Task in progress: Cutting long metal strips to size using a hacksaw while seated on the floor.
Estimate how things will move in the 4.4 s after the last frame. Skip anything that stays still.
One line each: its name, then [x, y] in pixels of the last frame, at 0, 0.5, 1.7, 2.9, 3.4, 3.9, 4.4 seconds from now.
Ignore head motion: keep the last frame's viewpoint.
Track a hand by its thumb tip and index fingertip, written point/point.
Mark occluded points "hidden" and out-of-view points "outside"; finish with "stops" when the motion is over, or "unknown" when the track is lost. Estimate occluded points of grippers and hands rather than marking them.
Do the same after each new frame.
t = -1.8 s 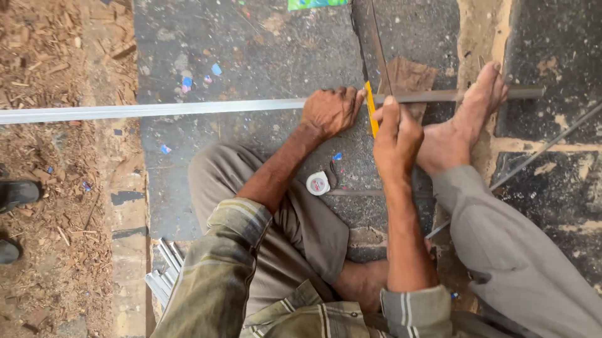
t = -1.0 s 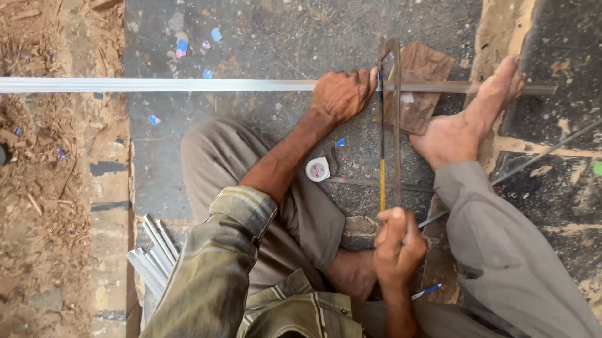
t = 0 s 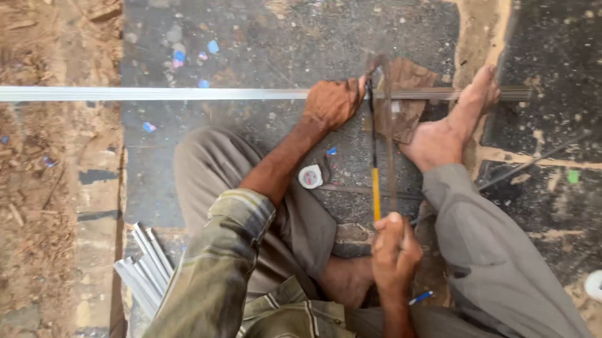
hacksaw with yellow and black blade: [382, 146] [385, 140] [378, 40] [363, 48] [363, 46] [357, 27] [373, 64]
long silver metal strips: [266, 94] [266, 86] [261, 90] [249, 97] [248, 100] [243, 101] [255, 97]
left hand: [360, 83]/[347, 88] [366, 77]/[351, 82] [363, 81]/[359, 69] [358, 88]/[351, 83] [362, 87]/[351, 87] [358, 89]/[349, 90] [363, 104]/[354, 104]
right hand: [401, 210]/[384, 220] [394, 204]/[377, 215] [390, 79]/[375, 99] [375, 113]/[366, 130] [376, 100]/[367, 117] [388, 72]/[376, 92] [379, 130]/[368, 145]

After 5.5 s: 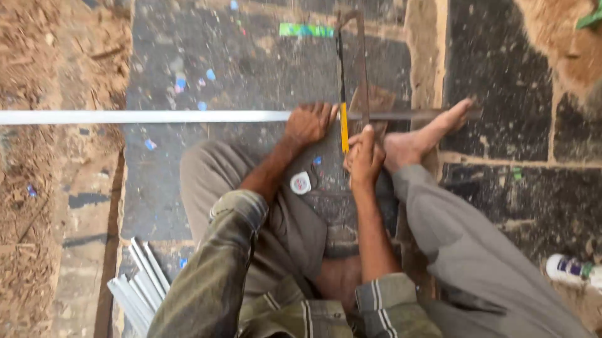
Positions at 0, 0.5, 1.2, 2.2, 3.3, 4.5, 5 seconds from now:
hacksaw with yellow and black blade: [353, 86] [350, 72] [347, 106] [340, 60] [336, 62] [347, 130] [347, 126]
long silver metal strips: [243, 116] [241, 106] [247, 107] [261, 108] [246, 108] [244, 114] [242, 113]
left hand: [335, 113]/[329, 108] [336, 97]/[328, 100] stops
right hand: [371, 130]/[353, 146] [367, 117]/[352, 133] [360, 165]/[349, 175] [344, 116]/[339, 126] [351, 114]/[345, 125] [366, 178]/[356, 193] [364, 180]/[358, 192]

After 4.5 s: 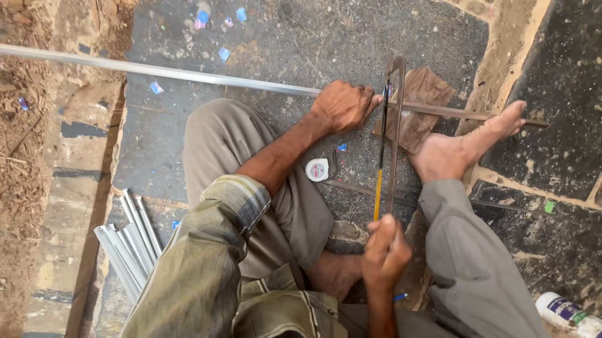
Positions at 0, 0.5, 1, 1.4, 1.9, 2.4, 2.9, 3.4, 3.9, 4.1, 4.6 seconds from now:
hacksaw with yellow and black blade: [389, 146] [391, 143] [391, 149] [395, 106] [388, 111] [390, 115] [397, 146] [443, 118] [453, 188] [413, 161] [398, 153]
long silver metal strips: [275, 87] [274, 86] [276, 85] [269, 95] [261, 96] [262, 88] [268, 83] [269, 93] [283, 105] [284, 103] [292, 105]
left hand: [382, 104]/[365, 104] [386, 103]/[370, 103] [387, 108]/[370, 105] [387, 106]/[369, 103] [380, 112]/[361, 110] [384, 104]/[366, 103] [383, 102]/[364, 100] [384, 110]/[367, 108] [387, 128]/[379, 119] [390, 120]/[371, 120] [389, 118]/[367, 121]
right hand: [394, 209]/[376, 217] [392, 213]/[378, 218] [392, 225]/[375, 231] [398, 174]/[389, 180] [397, 178]/[380, 191] [397, 190]/[381, 202] [400, 222]/[382, 231] [452, 205]/[420, 210] [449, 270]/[418, 266] [414, 243]/[390, 244] [397, 231]/[377, 236]

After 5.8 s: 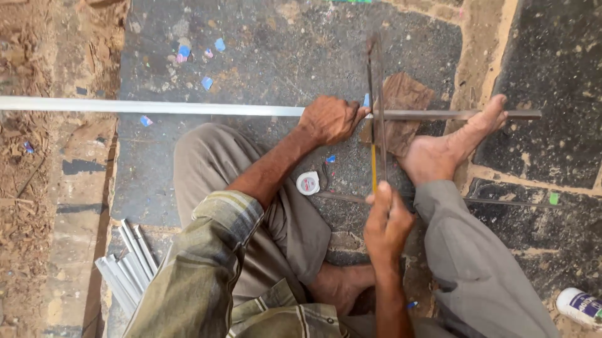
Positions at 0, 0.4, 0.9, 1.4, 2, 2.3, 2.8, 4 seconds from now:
hacksaw with yellow and black blade: [377, 117] [371, 62] [371, 70] [370, 69] [366, 82] [371, 113] [374, 127] [359, 60]
long silver metal strips: [270, 111] [263, 104] [260, 104] [263, 111] [259, 112] [263, 104] [259, 107] [256, 112]
right hand: [384, 187]/[371, 198] [378, 124]/[367, 138] [385, 131]/[374, 152] [379, 123]/[368, 141] [379, 147]/[370, 164] [388, 180]/[376, 197] [387, 202]/[374, 214] [370, 106]/[363, 122]

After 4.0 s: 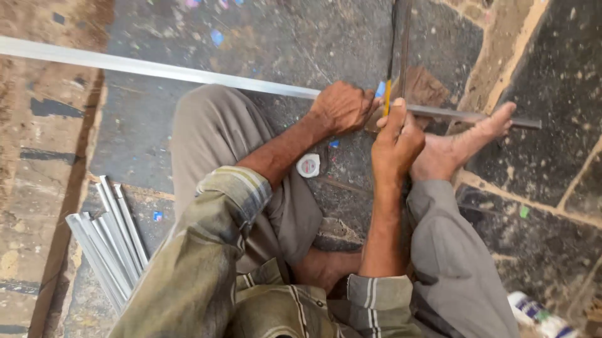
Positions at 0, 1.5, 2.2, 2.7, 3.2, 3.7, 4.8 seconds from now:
hacksaw with yellow and black blade: [397, 54] [394, 91] [399, 89] outside hidden hidden hidden
long silver metal strips: [273, 88] [277, 95] [262, 84] [286, 67] [334, 50] outside outside
left hand: [380, 102]/[362, 98] [379, 108]/[360, 105] [379, 107]/[360, 100] [385, 104]/[373, 85] [472, 127]/[430, 99] outside outside/[253, 318]
right hand: [400, 103]/[385, 118] [396, 149]/[379, 164] [406, 159]/[384, 173] [468, 143]/[545, 151] [473, 178]/[580, 234] outside outside

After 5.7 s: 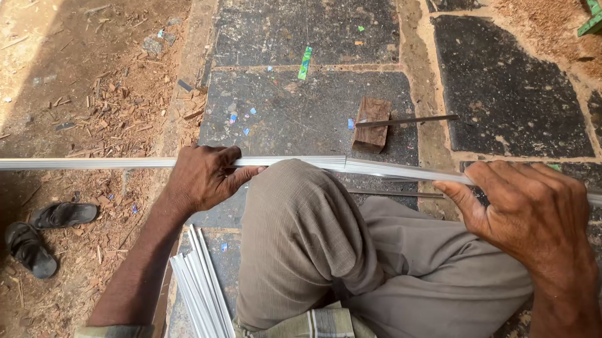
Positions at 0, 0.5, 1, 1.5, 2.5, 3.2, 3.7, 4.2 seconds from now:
long silver metal strips: [268, 161] [272, 162] [281, 144] [279, 114] [281, 126] [283, 127] [280, 123] [263, 125]
short silver metal strip piece: hidden hidden hidden hidden hidden [428, 104] [412, 112] [409, 67]
left hand: [260, 174]/[225, 177] [259, 172]/[234, 181] [270, 157]/[233, 153] [286, 129]/[267, 126] [338, 125]/[329, 134] [345, 137]/[326, 139] stops
right hand: [444, 192]/[475, 181] [438, 196]/[471, 184] [451, 185]/[491, 181] [430, 150]/[439, 145] [399, 134]/[400, 130] [402, 116]/[404, 118] [400, 118]/[400, 120] [387, 79]/[385, 81]

